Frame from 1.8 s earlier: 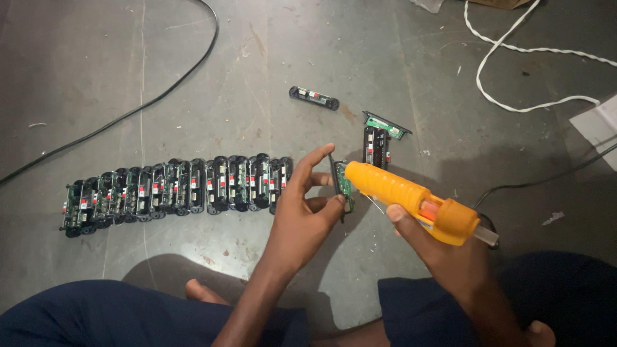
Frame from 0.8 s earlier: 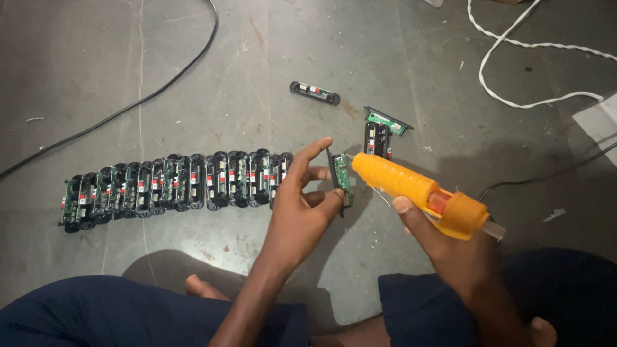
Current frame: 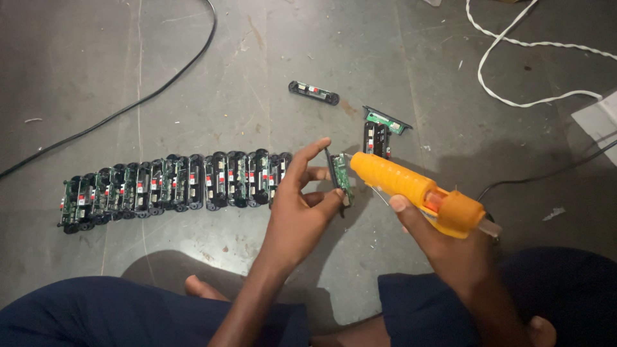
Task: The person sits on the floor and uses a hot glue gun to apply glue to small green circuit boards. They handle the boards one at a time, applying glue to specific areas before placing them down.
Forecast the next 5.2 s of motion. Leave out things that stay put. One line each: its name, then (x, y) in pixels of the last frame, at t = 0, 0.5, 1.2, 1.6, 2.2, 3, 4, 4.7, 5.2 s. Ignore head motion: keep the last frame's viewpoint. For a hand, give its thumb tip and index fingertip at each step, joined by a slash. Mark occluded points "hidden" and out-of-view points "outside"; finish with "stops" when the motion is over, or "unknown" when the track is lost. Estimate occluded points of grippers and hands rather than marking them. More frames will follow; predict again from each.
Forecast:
orange hot glue gun: (420, 191) (439, 183) (423, 198) (408, 206) (410, 205) (418, 203) (451, 189) (414, 207) (411, 211)
green circuit board with black faceplate: (338, 179) (322, 165) (310, 157) (305, 151) (308, 150) (305, 151) (308, 151) (315, 153) (317, 152)
left hand: (341, 195)/(326, 141) (326, 179)/(298, 129) (309, 164)/(285, 120) (304, 158)/(276, 118) (305, 156)/(278, 116) (304, 157)/(278, 116) (306, 158)/(283, 118) (311, 158)/(301, 128) (318, 160)/(303, 122)
right hand: (398, 208)/(411, 209) (414, 194)/(420, 201) (408, 220)/(406, 224) (391, 226)/(395, 210) (389, 226)/(395, 216) (396, 223)/(406, 219) (474, 213)/(432, 211) (392, 226)/(401, 211) (389, 230)/(399, 218)

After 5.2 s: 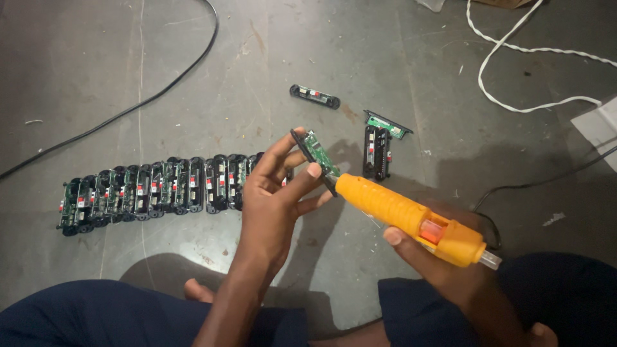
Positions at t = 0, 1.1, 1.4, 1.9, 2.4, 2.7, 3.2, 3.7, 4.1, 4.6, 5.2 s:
orange hot glue gun: (412, 219) (417, 215) (416, 215) (414, 216) (417, 213) (415, 221) (524, 168) (434, 214) (418, 218) (419, 221) (414, 219)
green circuit board with black faceplate: (316, 160) (316, 160) (312, 157) (307, 156) (306, 156) (292, 151) (294, 153) (307, 157) (313, 159) (324, 157) (329, 160)
left hand: (317, 169)/(303, 129) (316, 169)/(302, 128) (310, 167)/(296, 126) (306, 163)/(291, 125) (302, 162)/(290, 125) (287, 158)/(271, 122) (291, 162)/(260, 121) (307, 168)/(280, 120) (313, 168)/(287, 118) (322, 172)/(315, 133) (326, 176)/(318, 137)
right hand: (389, 239)/(399, 226) (390, 233)/(402, 221) (390, 232)/(401, 223) (392, 233)/(401, 224) (393, 229)/(404, 216) (393, 251)/(402, 229) (509, 172)/(500, 171) (410, 230)/(413, 218) (398, 237)/(404, 223) (397, 237)/(411, 231) (391, 235)/(406, 230)

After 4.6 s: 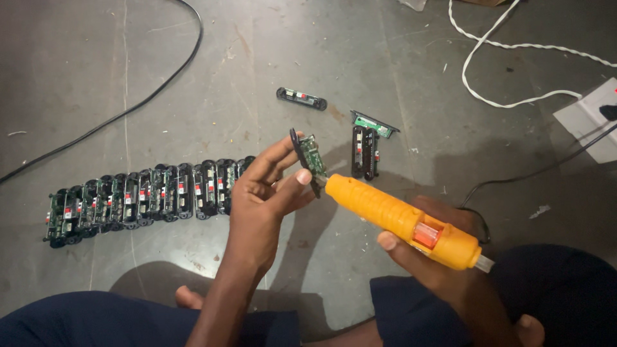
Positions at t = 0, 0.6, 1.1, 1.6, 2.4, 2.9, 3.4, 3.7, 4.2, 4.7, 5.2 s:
orange hot glue gun: (405, 221) (400, 219) (401, 217) (416, 196) (565, 160) (597, 164) (615, 150) (492, 163) (449, 175) (463, 175) (440, 190)
green circuit board with black faceplate: (308, 160) (313, 163) (305, 158) (300, 161) (279, 173) (125, 138) (14, 141) (294, 170) (349, 193) (370, 208) (365, 244)
left hand: (306, 175)/(299, 136) (310, 179)/(301, 140) (303, 172)/(293, 136) (295, 170)/(289, 139) (266, 166)/(255, 137) (139, 150)/(100, 127) (66, 153)/(15, 133) (279, 181)/(254, 159) (334, 213)/(314, 183) (317, 203)/(329, 191) (348, 239)/(364, 244)
right hand: (384, 237)/(397, 231) (377, 236)/(392, 229) (379, 238)/(393, 230) (394, 205)/(427, 192) (612, 188)/(534, 187) (556, 163)/(573, 156) (560, 153)/(593, 143) (449, 178)/(463, 165) (406, 201)/(408, 187) (414, 202)/(426, 195) (398, 217)/(409, 218)

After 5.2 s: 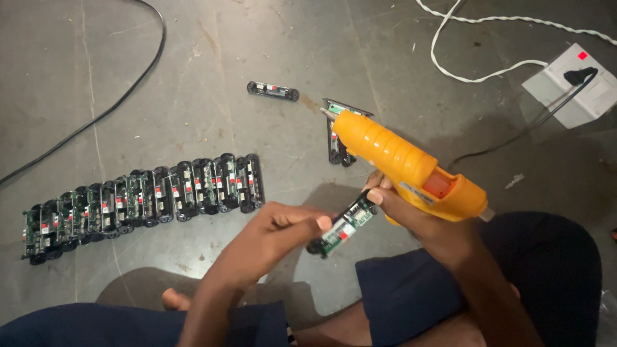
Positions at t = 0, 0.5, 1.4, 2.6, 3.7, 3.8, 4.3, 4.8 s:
orange hot glue gun: (412, 167) (436, 149) (390, 196) (376, 200) (379, 197) stops
green circuit board with black faceplate: (344, 226) (340, 210) (266, 151) (283, 152) (281, 151) (281, 151) (277, 151) (276, 150)
left hand: (327, 222)/(344, 227) (331, 224)/(334, 172) (263, 158)/(229, 125) (284, 169)/(245, 139) (282, 168)/(244, 139) (281, 167)/(241, 139) (277, 166)/(238, 138) (276, 166)/(235, 138)
right hand: (374, 197)/(384, 197) (392, 175)/(393, 168) (370, 217)/(370, 203) (351, 219)/(374, 206) (353, 214)/(379, 208) stops

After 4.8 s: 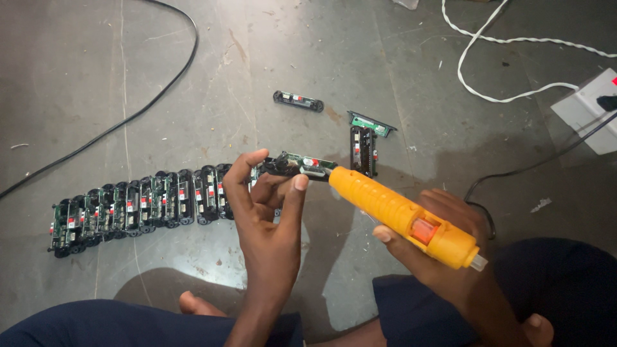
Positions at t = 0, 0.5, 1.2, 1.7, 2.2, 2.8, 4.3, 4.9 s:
orange hot glue gun: (405, 216) (397, 218) (407, 194) (418, 191) (430, 188) (422, 196) (400, 210) (404, 210)
left hand: (301, 182)/(262, 152) (307, 186)/(271, 156) (304, 185)/(274, 157) (295, 177)/(264, 146) (288, 173)/(290, 164) (284, 171)/(290, 172) (295, 175)/(289, 164) (295, 176)/(288, 164)
right hand: (375, 232)/(406, 232) (372, 235)/(408, 232) (389, 212)/(390, 206) (401, 201)/(408, 196) (418, 202)/(412, 196) (404, 216)/(405, 215) (377, 231)/(397, 224) (380, 230)/(397, 220)

